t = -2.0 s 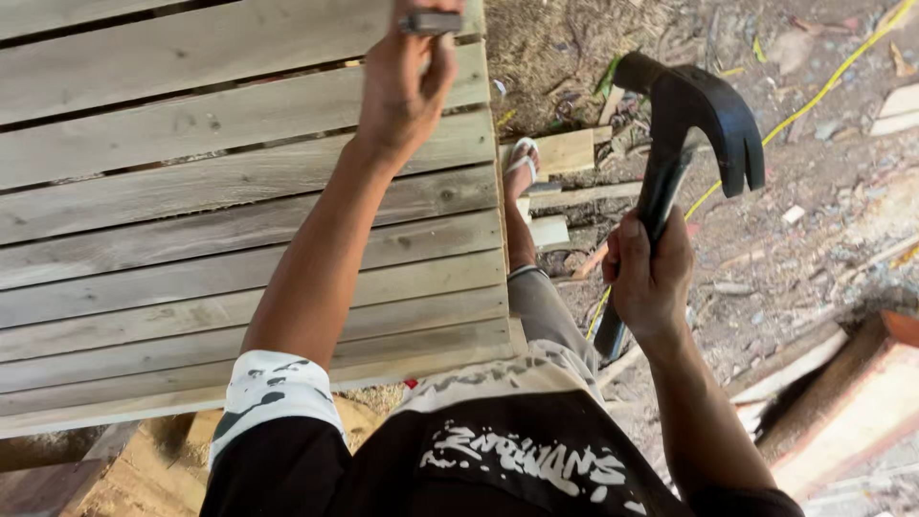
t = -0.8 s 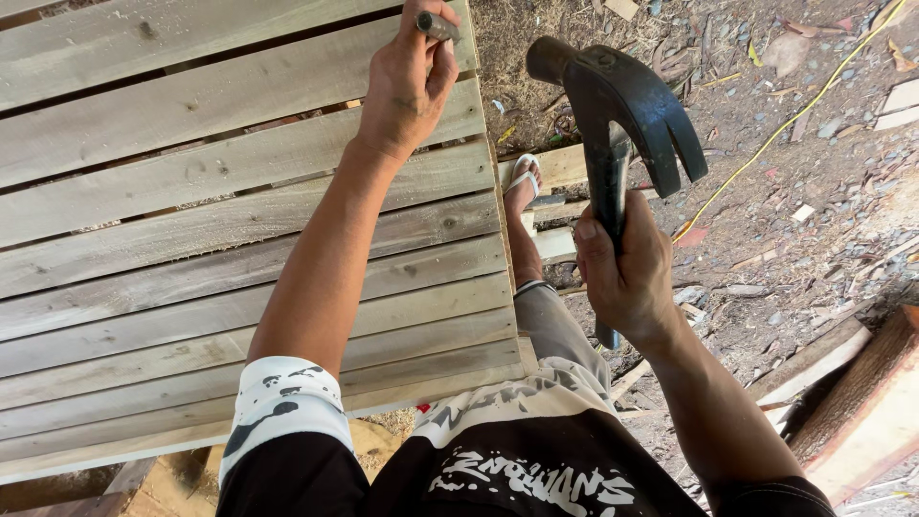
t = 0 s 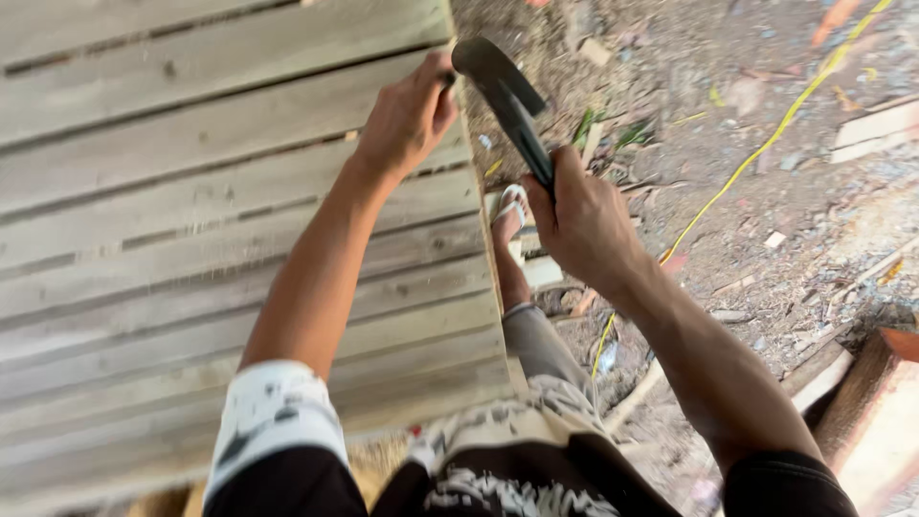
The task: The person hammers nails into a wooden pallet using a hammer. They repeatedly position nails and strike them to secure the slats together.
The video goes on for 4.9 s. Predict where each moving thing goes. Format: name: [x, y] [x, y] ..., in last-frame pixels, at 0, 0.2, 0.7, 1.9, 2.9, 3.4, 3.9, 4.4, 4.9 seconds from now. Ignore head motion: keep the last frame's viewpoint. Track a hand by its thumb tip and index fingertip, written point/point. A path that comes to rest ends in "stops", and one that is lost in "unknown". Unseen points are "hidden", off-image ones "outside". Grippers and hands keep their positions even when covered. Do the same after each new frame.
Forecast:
black claw hammer: [520, 129] [573, 164] [622, 228] [501, 115] [640, 246] [626, 219] [645, 66] [576, 71] [664, 177]
metal nail punch: [447, 78] [445, 78] [367, 81] hidden outside outside outside outside outside
left hand: [454, 96]/[452, 77] [452, 98]/[449, 73] [386, 63]/[388, 50] [445, 59]/[447, 42] outside outside outside [450, 7]/outside outside
right hand: [521, 185]/[547, 183] [546, 205]/[568, 165] [602, 256]/[598, 265] [518, 164]/[540, 134] [621, 254]/[620, 270] [608, 242]/[616, 259] [616, 157]/[625, 157] [508, 77]/[550, 45] [640, 208]/[641, 220]

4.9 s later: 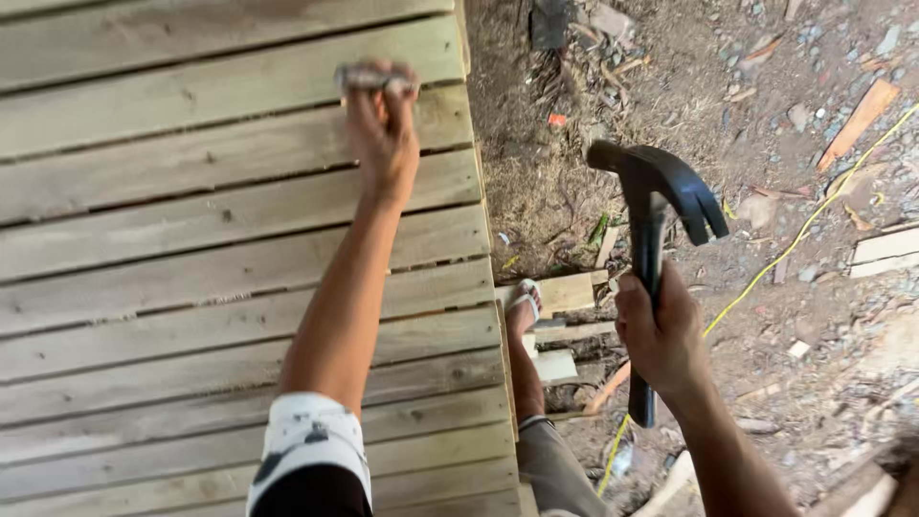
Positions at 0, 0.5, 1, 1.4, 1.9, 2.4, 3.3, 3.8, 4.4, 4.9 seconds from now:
black claw hammer: [646, 251] [653, 292] [642, 229] [692, 81] [541, 78] [604, 339] [648, 273] [554, 29] [635, 134] [673, 341]
metal nail punch: [375, 79] [414, 31] [433, 38] [446, 48] [459, 27] outside outside outside outside outside
left hand: [391, 76]/[392, 64] [426, 48]/[423, 26] [437, 55]/[442, 34] [449, 60]/[453, 42] [460, 49]/[459, 30] [395, 7]/outside [422, 11]/outside outside outside outside
right hand: [627, 279]/[629, 290] [637, 316]/[644, 336] [627, 264]/[646, 279] [636, 193]/[643, 185] [546, 157]/[566, 162] [590, 359]/[589, 377] [628, 297]/[634, 322] [543, 104]/[574, 99] [619, 208]/[620, 217] [661, 362]/[651, 376]

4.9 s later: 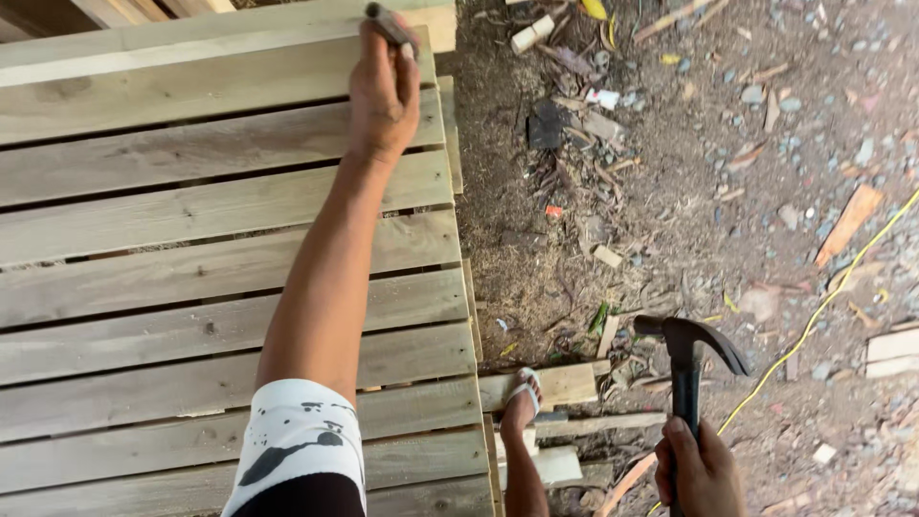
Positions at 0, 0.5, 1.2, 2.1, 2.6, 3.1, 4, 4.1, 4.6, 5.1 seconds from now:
black claw hammer: [685, 395] [649, 339] [578, 4] outside [642, 319] [678, 501] outside outside outside outside
metal nail punch: [389, 27] [395, 26] [411, 16] [398, 6] outside [475, 431] outside outside outside outside
left hand: [402, 51]/[400, 33] [406, 43]/[407, 26] [421, 30]/[418, 18] [407, 28]/[406, 8] [408, 26]/[403, 12] [481, 440]/[502, 441] outside outside outside outside
right hand: [676, 418]/[668, 435] [638, 362]/[643, 387] [570, 119]/[590, 134] [498, 43]/[535, 48] [621, 356]/[625, 363] [652, 493]/[652, 504] outside outside outside outside

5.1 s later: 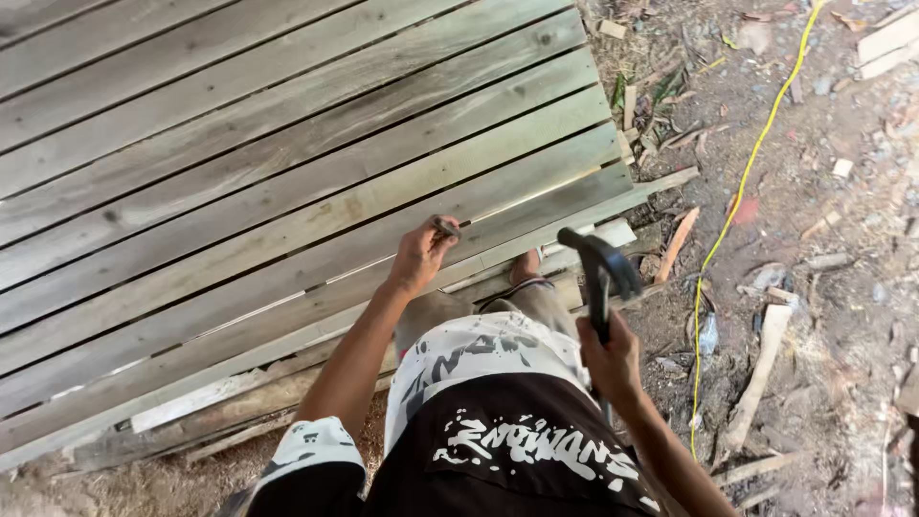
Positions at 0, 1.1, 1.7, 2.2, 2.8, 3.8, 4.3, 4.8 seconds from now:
black claw hammer: [597, 304] [592, 299] [520, 262] [577, 311] [560, 275] [581, 268] [579, 264] [570, 252]
metal nail punch: [448, 228] [484, 210] [464, 199] [446, 189] [458, 180] [429, 165] [449, 157] [460, 160]
left hand: [456, 241]/[456, 230] [480, 211]/[483, 205] [479, 215]/[487, 209] [454, 175]/[454, 172] [459, 188]/[463, 180] [440, 167]/[442, 162] [452, 172]/[455, 164] [458, 169]/[460, 162]
right hand: [586, 322]/[587, 327] [571, 313]/[569, 306] [524, 295]/[538, 286] [568, 312]/[567, 315] [545, 298]/[556, 301] [561, 282]/[558, 284] [562, 296]/[559, 306] [555, 276]/[553, 284]

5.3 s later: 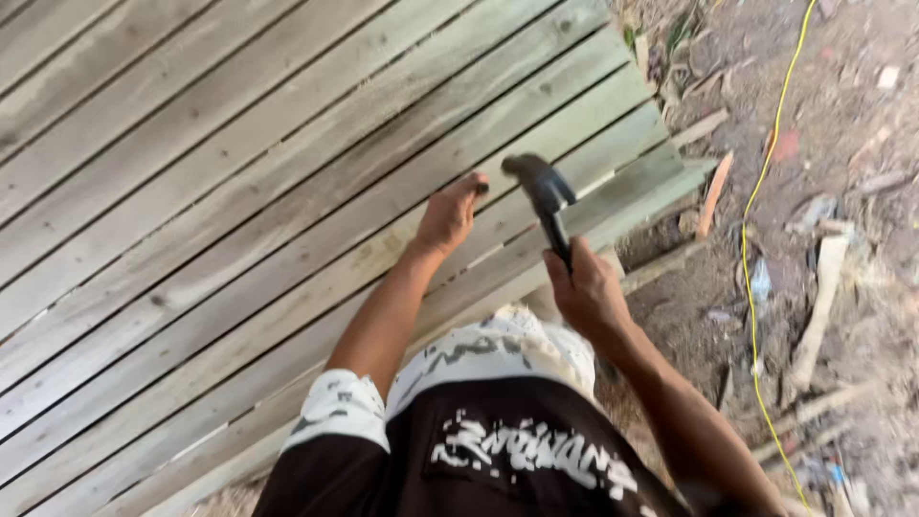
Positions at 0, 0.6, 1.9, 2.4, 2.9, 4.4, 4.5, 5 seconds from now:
black claw hammer: [554, 230] [611, 268] [523, 202] [526, 214] [585, 240] [541, 183] [561, 193] [568, 216]
metal nail punch: [481, 188] [440, 145] [461, 160] [448, 144] [419, 115] [430, 134] [430, 134] [429, 146]
left hand: [470, 178]/[479, 167] [444, 146]/[445, 138] [450, 158]/[460, 142] [452, 163]/[456, 154] [427, 123]/[424, 111] [440, 138]/[438, 128] stops
right hand: [544, 239]/[560, 246] [596, 282]/[593, 297] [519, 223]/[536, 224] [527, 247]/[537, 255] [578, 259]/[586, 274] [537, 208]/[549, 221] [553, 216]/[560, 231] [559, 231]/[567, 251]

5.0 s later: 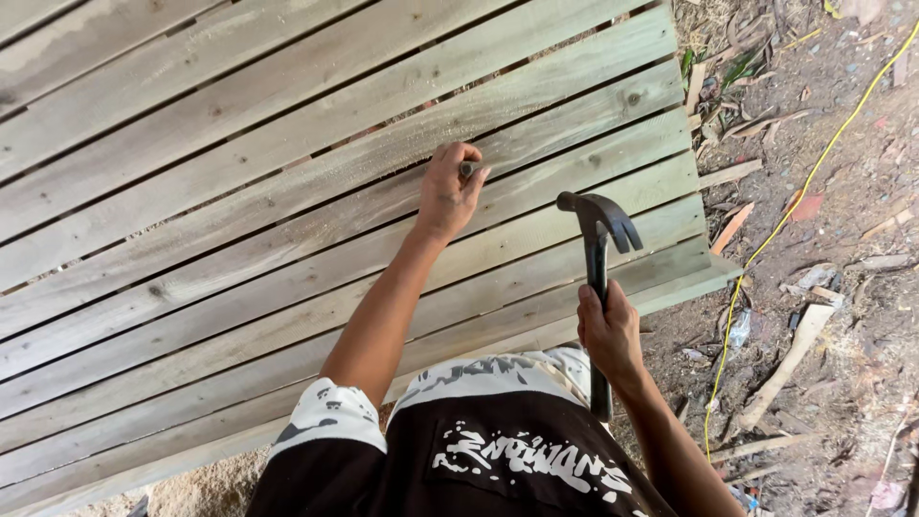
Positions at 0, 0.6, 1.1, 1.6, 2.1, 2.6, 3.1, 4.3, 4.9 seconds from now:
black claw hammer: [596, 273] [577, 280] [574, 276] [572, 274] [570, 271] [556, 248] [507, 178] [603, 238] [577, 209]
metal nail punch: [468, 169] [397, 143] [421, 111] [429, 118] [412, 111] [436, 114] [451, 137] [400, 66] [421, 68]
left hand: [485, 167]/[475, 157] [419, 144]/[415, 130] [440, 119]/[437, 110] [445, 127]/[445, 118] [447, 97]/[442, 122] [463, 98]/[443, 127] [467, 114]/[462, 116] [429, 48]/[431, 81] [448, 53]/[433, 86]
right hand: [584, 286]/[587, 307] [567, 292]/[580, 307] [563, 294]/[577, 308] [562, 291]/[576, 306] [561, 290]/[575, 301] [549, 268]/[563, 275] [502, 200]/[522, 202] [589, 256]/[588, 273] [567, 225]/[571, 244]

